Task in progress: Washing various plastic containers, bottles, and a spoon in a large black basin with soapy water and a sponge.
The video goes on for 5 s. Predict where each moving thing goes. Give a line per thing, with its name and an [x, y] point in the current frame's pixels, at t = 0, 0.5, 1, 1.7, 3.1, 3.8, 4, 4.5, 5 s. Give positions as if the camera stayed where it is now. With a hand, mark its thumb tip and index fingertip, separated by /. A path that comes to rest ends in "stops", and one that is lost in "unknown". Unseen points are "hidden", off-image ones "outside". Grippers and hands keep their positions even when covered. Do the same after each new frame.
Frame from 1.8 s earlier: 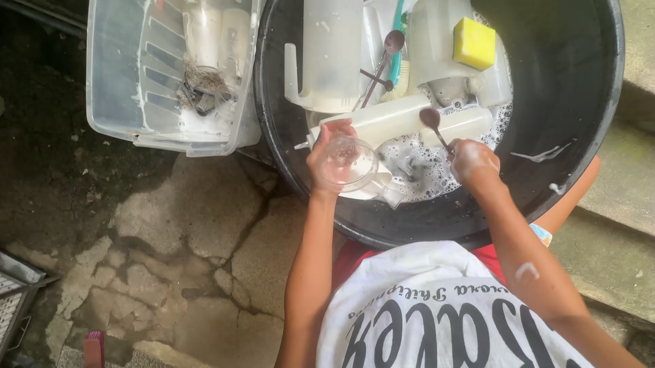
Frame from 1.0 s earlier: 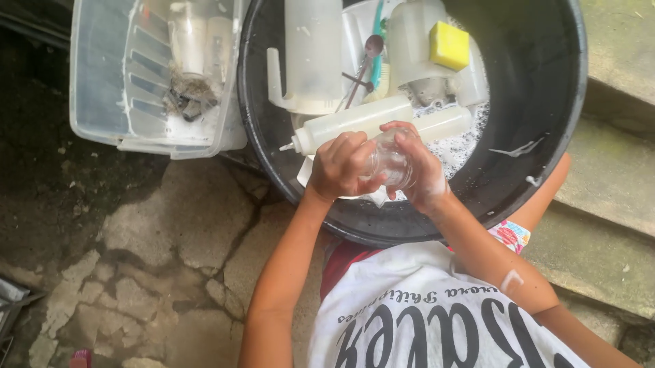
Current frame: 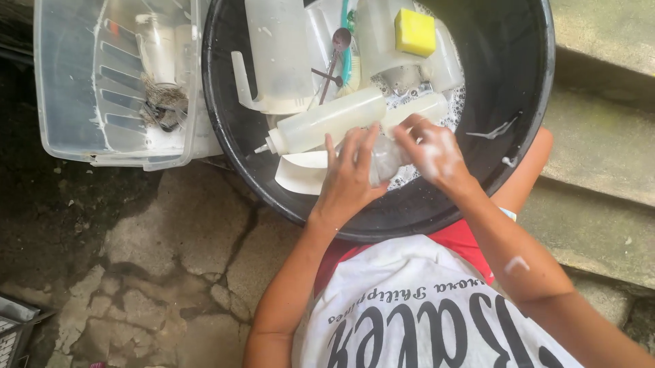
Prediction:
small clear plastic bottle: [384, 156] [374, 172] [375, 175] [370, 174] [386, 160] [333, 176] [328, 172] [287, 151] [289, 153]
left hand: [390, 184]/[370, 124] [399, 182]/[381, 158] [376, 181]/[381, 149] [379, 187]/[385, 161] [391, 170]/[370, 139] [324, 153]/[326, 150] [286, 147]/[311, 140] [251, 152]/[283, 121] [261, 158]/[281, 129]
right hand: [404, 130]/[399, 120] [390, 132]/[380, 146] [392, 164]/[383, 178] [389, 206]/[389, 192] [417, 144]/[405, 126] [371, 82]/[384, 80] [315, 68]/[328, 60] [405, 114]/[408, 116] [343, 28]/[343, 12]

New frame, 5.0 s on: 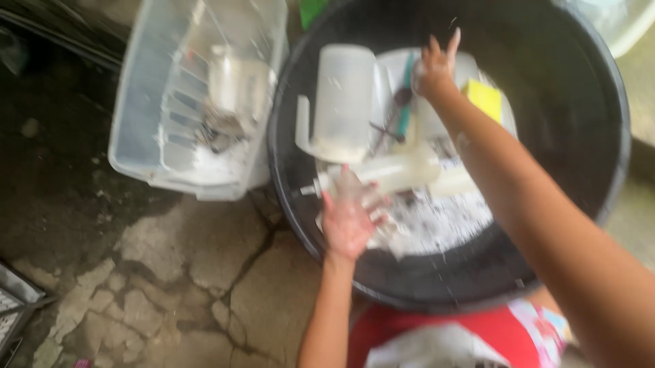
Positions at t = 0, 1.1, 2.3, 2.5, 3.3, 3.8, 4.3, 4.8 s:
small clear plastic bottle: [350, 194] [421, 207] [419, 222] [422, 221] [430, 224] [414, 199] stops
green scrubbing brush: hidden [458, 209] [432, 208] [455, 222] [440, 176] [454, 201] [464, 212] [485, 218]
left hand: [323, 194]/[346, 167] [436, 230]/[406, 188] [439, 236]/[413, 188] [437, 234]/[409, 188] [435, 242]/[421, 198] [413, 217]/[406, 179] [414, 221]/[412, 184] [393, 193]/[412, 189]
right hand: [415, 73]/[418, 57] [455, 212]/[458, 199] [432, 209]/[439, 202] [452, 220]/[463, 216] [433, 174]/[441, 153] [446, 199]/[452, 195] [460, 213]/[469, 208] [480, 222]/[494, 222]

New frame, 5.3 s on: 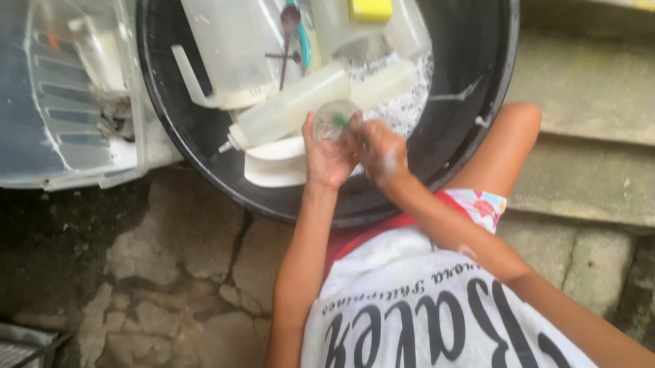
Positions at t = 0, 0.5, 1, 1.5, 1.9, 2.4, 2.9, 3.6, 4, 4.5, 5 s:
small clear plastic bottle: [337, 125] [343, 134] [348, 134] [349, 136] [341, 120] [332, 124] [330, 125] [328, 116] [330, 124] [335, 126] [327, 131]
green scrubbing brush: [345, 123] [351, 132] [354, 125] [357, 120] [347, 134] [340, 128] [342, 130] [329, 134] [352, 125] [358, 109] [354, 156]
left hand: [307, 118]/[343, 112] [315, 124]/[353, 115] [321, 124]/[364, 126] [321, 120]/[360, 117] [311, 113]/[354, 108] [302, 113]/[348, 107] [299, 115]/[345, 109] [297, 107]/[346, 101] [310, 119]/[336, 106] [312, 111]/[341, 103] [324, 119]/[310, 101]
right hand: [348, 136]/[354, 127] [360, 136]/[357, 132] [365, 133]/[362, 124] [362, 128]/[361, 118] [361, 139]/[354, 131] [351, 135]/[347, 125] [351, 139]/[344, 127] [348, 143]/[337, 134] [363, 122]/[358, 121] [384, 131]/[368, 113] [377, 156]/[371, 148]

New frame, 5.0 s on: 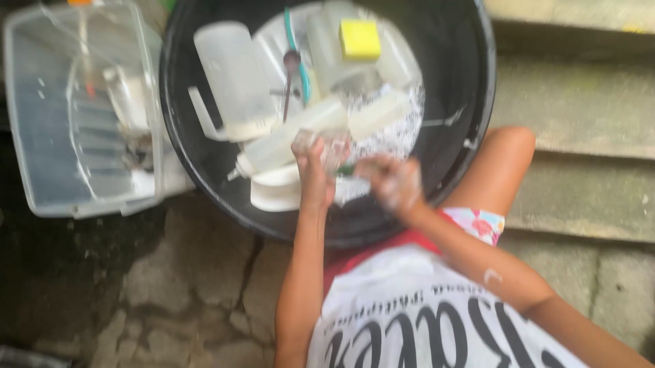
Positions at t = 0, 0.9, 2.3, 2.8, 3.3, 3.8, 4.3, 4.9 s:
small clear plastic bottle: [323, 147] [343, 149] [357, 153] [355, 150] [352, 147] [347, 147] [349, 154] [350, 148]
green scrubbing brush: [349, 170] [378, 140] [382, 148] [380, 145] [352, 158] [357, 154] [386, 139] [373, 132]
left hand: [319, 136]/[307, 121] [362, 162]/[343, 122] [384, 161]/[358, 137] [376, 160]/[352, 142] [374, 155]/[351, 140] [370, 161]/[347, 142] [377, 160]/[355, 141] [377, 163]/[353, 139]
right hand: [371, 169]/[364, 161] [375, 145]/[378, 136] [390, 150]/[390, 144] [382, 146]/[385, 140] [360, 163]/[360, 155] [361, 158]/[364, 153] [390, 137]/[396, 131] [371, 130]/[382, 126]

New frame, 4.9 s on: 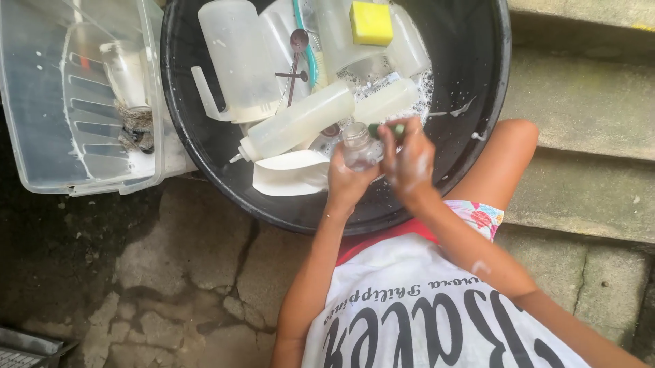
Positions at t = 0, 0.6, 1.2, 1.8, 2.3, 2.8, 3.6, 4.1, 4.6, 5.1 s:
small clear plastic bottle: [359, 145] [363, 148] [361, 155] [372, 161] [331, 144] [345, 146] [341, 143] [342, 146] [340, 148] [344, 142]
green scrubbing brush: [385, 130] [402, 143] [371, 127] [384, 133] [399, 113] [370, 135] [376, 125] [363, 100] [374, 128] [376, 162]
left hand: [387, 162]/[362, 136] [380, 168]/[349, 136] [365, 174]/[348, 136] [363, 174]/[362, 143] [339, 156]/[317, 138] [347, 153]/[324, 126] [359, 154]/[337, 145] [358, 158]/[335, 149] [357, 159]/[336, 151] [353, 158]/[332, 156]
right hand: [383, 128]/[394, 124] [407, 139]/[414, 137] [369, 120]/[377, 112] [383, 126]/[391, 118] [405, 94]/[408, 94] [387, 116]/[383, 117] [362, 106]/[374, 105] [351, 101]/[355, 87] [363, 125]/[366, 115] [376, 140]/[371, 142]

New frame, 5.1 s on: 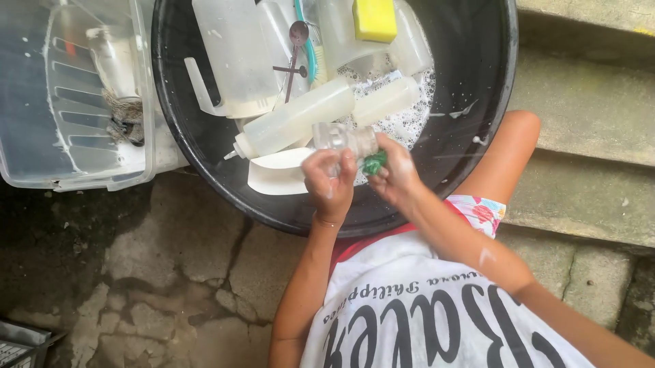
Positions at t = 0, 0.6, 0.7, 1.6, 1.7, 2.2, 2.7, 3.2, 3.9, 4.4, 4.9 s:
small clear plastic bottle: [343, 141] [348, 148] [343, 148] [345, 141] [345, 143] [352, 147] [355, 146] [392, 130] [380, 132] [381, 125] [376, 118]
green scrubbing brush: [375, 162] [377, 120] [383, 131] [379, 119] [381, 148] [388, 123] [381, 106] [466, 115] [452, 128] [465, 126] [434, 108]
left hand: [352, 157]/[331, 155] [360, 166]/[338, 162] [356, 161]/[334, 157] [364, 160]/[339, 156] [362, 158]/[340, 152] [352, 159]/[333, 158] [353, 161]/[335, 163] [389, 148]/[394, 141] [371, 123]/[371, 129] [383, 122]/[385, 128] [357, 119]/[370, 131]
right hand: [376, 138]/[371, 141] [369, 105]/[376, 99] [369, 126]/[375, 118] [366, 115]/[372, 108] [365, 142]/[373, 137] [371, 123]/[377, 126] [372, 95]/[379, 89] [465, 95]/[476, 94] [451, 108]/[460, 109] [462, 105]/[466, 107] [417, 95]/[401, 91]

